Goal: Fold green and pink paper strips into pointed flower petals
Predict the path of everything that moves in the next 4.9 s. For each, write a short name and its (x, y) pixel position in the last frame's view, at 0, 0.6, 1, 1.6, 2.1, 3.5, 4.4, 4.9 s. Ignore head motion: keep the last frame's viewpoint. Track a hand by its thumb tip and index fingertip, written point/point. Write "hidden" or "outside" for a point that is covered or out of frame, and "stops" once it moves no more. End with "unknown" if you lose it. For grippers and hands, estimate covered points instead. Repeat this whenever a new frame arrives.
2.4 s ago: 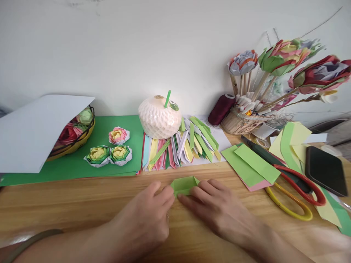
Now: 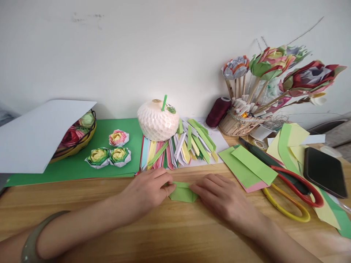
left hand: (174, 186)/(172, 188) (174, 200)/(169, 195) (173, 189)/(168, 195) (172, 188)/(170, 193) (172, 185)/(170, 193) (170, 185)/(169, 191) (173, 211)/(178, 193) (170, 204)/(174, 192)
right hand: (198, 194)/(192, 191) (200, 199)/(195, 198) (201, 190)/(202, 198) (197, 189)/(199, 196) (197, 185)/(198, 192) (194, 183)/(198, 192) (207, 207)/(189, 191) (203, 208)/(191, 188)

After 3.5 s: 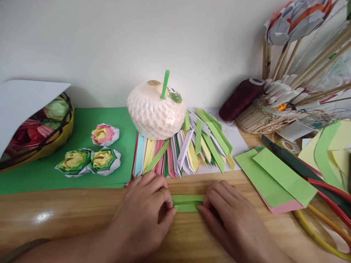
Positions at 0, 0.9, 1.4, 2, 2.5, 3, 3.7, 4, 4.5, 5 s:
green paper petal strip: (188, 203) (185, 206) (185, 207) (195, 209) (187, 210) (185, 206) (184, 205) (185, 209) (177, 219) (176, 222)
left hand: (169, 200)/(168, 209) (173, 241)/(179, 211) (169, 237)/(175, 212) (173, 235)/(184, 211) (174, 223)/(178, 210) (171, 214)/(172, 215) (167, 199)/(167, 201) (171, 203)/(167, 206) (180, 217)/(184, 219) (181, 220)/(183, 226)
right hand: (203, 200)/(206, 213) (221, 246)/(194, 210) (216, 245)/(197, 205) (236, 232)/(207, 201) (203, 228)/(195, 216) (200, 216)/(197, 216) (200, 201)/(200, 206) (201, 205)/(203, 214) (198, 227)/(184, 223) (194, 229)/(183, 229)

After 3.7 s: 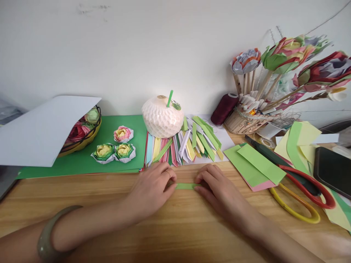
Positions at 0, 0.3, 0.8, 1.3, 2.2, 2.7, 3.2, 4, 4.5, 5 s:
green paper petal strip: (185, 186) (186, 188) (180, 191) (180, 192) (190, 186) (190, 182) (192, 179) (216, 145) hidden hidden
green rectangular paper sheet: (261, 164) (261, 164) (261, 164) (261, 164) (261, 164) (261, 164) (261, 164) (261, 164) (261, 164) (254, 154)
left hand: (172, 182)/(172, 183) (175, 185)/(173, 186) (182, 192)/(186, 193) (183, 193)/(185, 197) (178, 182)/(181, 192) (175, 177)/(171, 192) (171, 173)/(170, 185) (170, 169)/(172, 175) (176, 180)/(177, 188) (177, 183)/(179, 190)
right hand: (198, 183)/(197, 186) (198, 184)/(200, 190) (195, 192)/(186, 192) (193, 193)/(185, 195) (202, 186)/(195, 189) (205, 180)/(204, 188) (210, 178)/(212, 187) (237, 156)/(232, 163) (249, 150)/(245, 144) (266, 158)/(261, 164)

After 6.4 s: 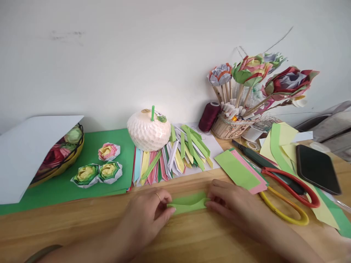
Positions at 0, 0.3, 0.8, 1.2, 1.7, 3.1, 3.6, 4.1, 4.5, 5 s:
green rectangular paper sheet: (188, 203) (187, 203) (184, 202) (184, 200) (183, 199) (189, 198) (186, 204) (183, 203) (177, 205) (179, 205)
left hand: (168, 205)/(168, 207) (166, 204)/(168, 205) (163, 201)/(166, 207) (162, 199)/(165, 206) (161, 198)/(165, 207) (173, 212)/(186, 204) (168, 234)/(172, 214) (164, 232)/(169, 214) (156, 233)/(162, 216) (156, 234)/(163, 215)
right hand: (209, 200)/(216, 210) (206, 199)/(213, 206) (203, 194)/(209, 202) (201, 190)/(209, 200) (199, 187)/(208, 199) (208, 223)/(190, 206) (213, 221)/(197, 204) (187, 231)/(175, 215) (201, 223)/(187, 210) (180, 231)/(166, 215)

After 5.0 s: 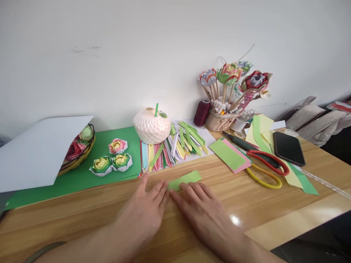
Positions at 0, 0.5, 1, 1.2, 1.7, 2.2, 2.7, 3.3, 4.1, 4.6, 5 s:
green rectangular paper sheet: (184, 180) (184, 182) (184, 182) (184, 181) (184, 181) (185, 194) (189, 190) (187, 170) stops
left hand: (167, 207)/(171, 194) (165, 207)/(170, 195) (163, 209)/(170, 195) (163, 209)/(170, 196) (167, 189)/(177, 176) (178, 195)/(188, 189) (180, 195)/(178, 197) (179, 188)/(182, 184) (178, 189)/(179, 196) (181, 191)/(182, 191) (178, 189)/(182, 184)
right hand: (186, 201)/(174, 191) (221, 186)/(203, 178) (199, 180)/(194, 175) (199, 180)/(192, 170) (198, 189)/(196, 196) (200, 213)/(184, 209) (192, 195)/(195, 200) (193, 185)/(186, 184) (190, 181)/(193, 186) (190, 182)/(193, 185) (196, 184)/(188, 186)

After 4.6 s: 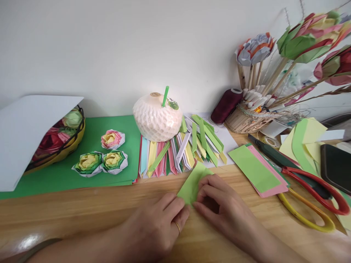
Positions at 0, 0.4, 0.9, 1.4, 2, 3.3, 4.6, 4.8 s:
green rectangular paper sheet: (194, 184) (196, 187) (204, 216) (208, 222) (205, 226) stops
left hand: (185, 214)/(186, 211) (182, 214)/(187, 202) (185, 212)/(188, 204) (184, 212)/(190, 203) (183, 203)/(187, 197) (183, 205)/(191, 198) (168, 206)/(187, 208) (167, 205)/(186, 214)
right hand: (198, 199)/(202, 206) (207, 208)/(195, 208) (203, 208)/(192, 207) (201, 192)/(196, 189) (202, 196)/(195, 199) (200, 199)/(196, 203) (217, 204)/(203, 205) (222, 214)/(209, 217)

